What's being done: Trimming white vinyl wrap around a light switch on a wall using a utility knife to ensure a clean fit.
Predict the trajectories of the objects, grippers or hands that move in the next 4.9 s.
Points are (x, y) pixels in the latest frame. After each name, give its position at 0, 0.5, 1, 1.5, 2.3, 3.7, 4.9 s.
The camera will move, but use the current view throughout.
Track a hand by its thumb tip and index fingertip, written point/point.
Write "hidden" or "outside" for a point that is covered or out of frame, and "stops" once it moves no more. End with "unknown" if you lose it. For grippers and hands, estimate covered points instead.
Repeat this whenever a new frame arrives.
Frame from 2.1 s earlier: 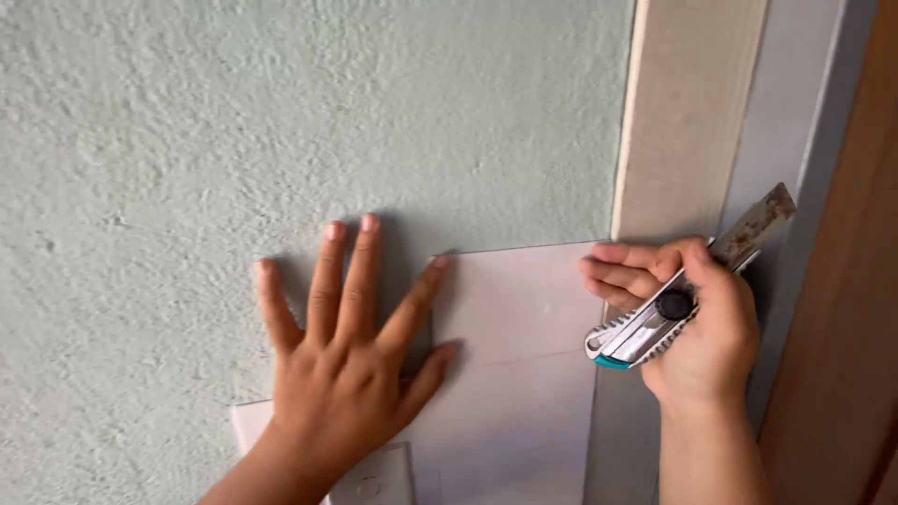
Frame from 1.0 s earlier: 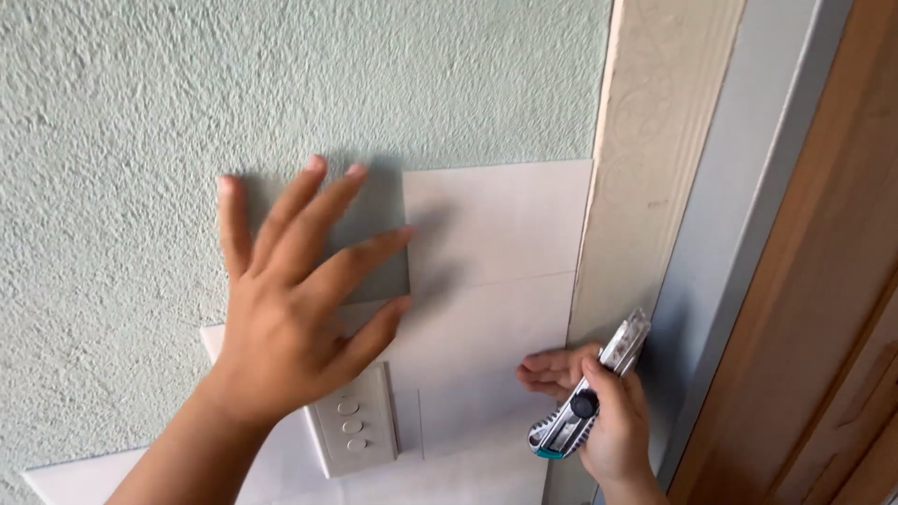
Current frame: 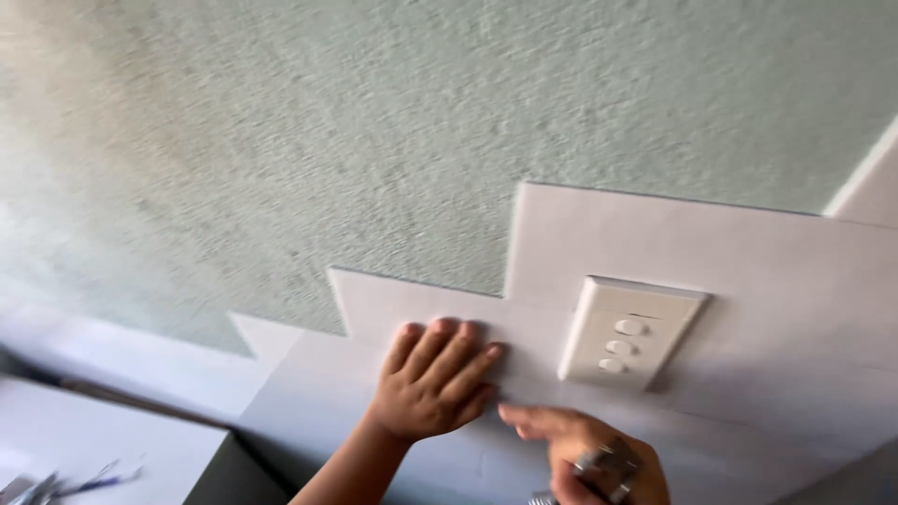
silver and teal utility knife: (709, 451) (546, 419) (541, 419) (537, 432) (676, 497) outside (743, 502)
left hand: (492, 397)/(493, 350) (402, 339)/(369, 287) (358, 321)/(328, 285) (407, 368)/(366, 306) (431, 420)/(423, 384) (558, 405)/(521, 436) (589, 462)/(560, 471)

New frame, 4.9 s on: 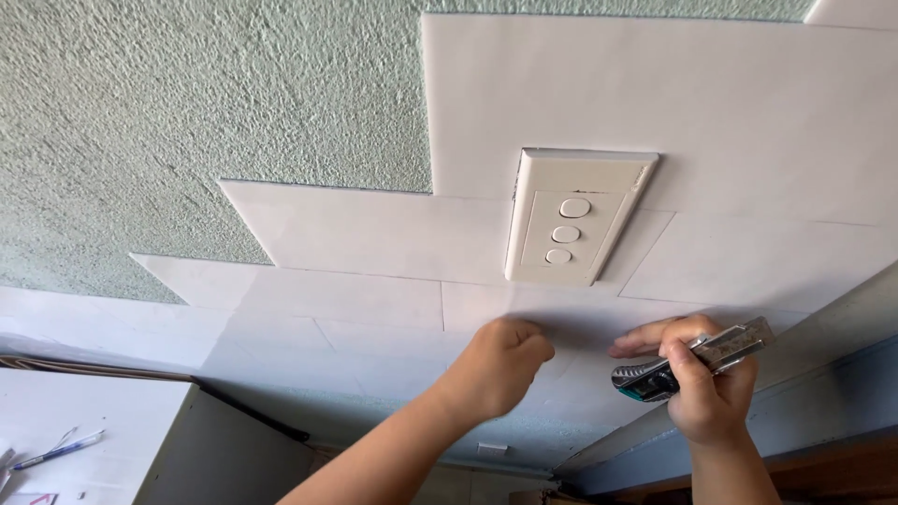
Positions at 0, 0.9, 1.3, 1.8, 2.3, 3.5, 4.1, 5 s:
silver and teal utility knife: (688, 363) (684, 364) (682, 367) (682, 369) (682, 367) (658, 366) (710, 366) (504, 390)
left hand: (543, 350)/(514, 361) (524, 334)/(500, 355) (526, 325)/(503, 341) (504, 321)/(478, 336) (526, 321)/(504, 337) (491, 350)/(473, 356) (334, 330)/(347, 359) (235, 360)/(262, 373)
right hand: (673, 342)/(655, 355) (671, 347)/(659, 358) (673, 346)/(658, 356) (670, 349)/(653, 361) (672, 347)/(655, 358) (641, 351)/(617, 360) (699, 347)/(680, 349) (488, 393)/(473, 390)

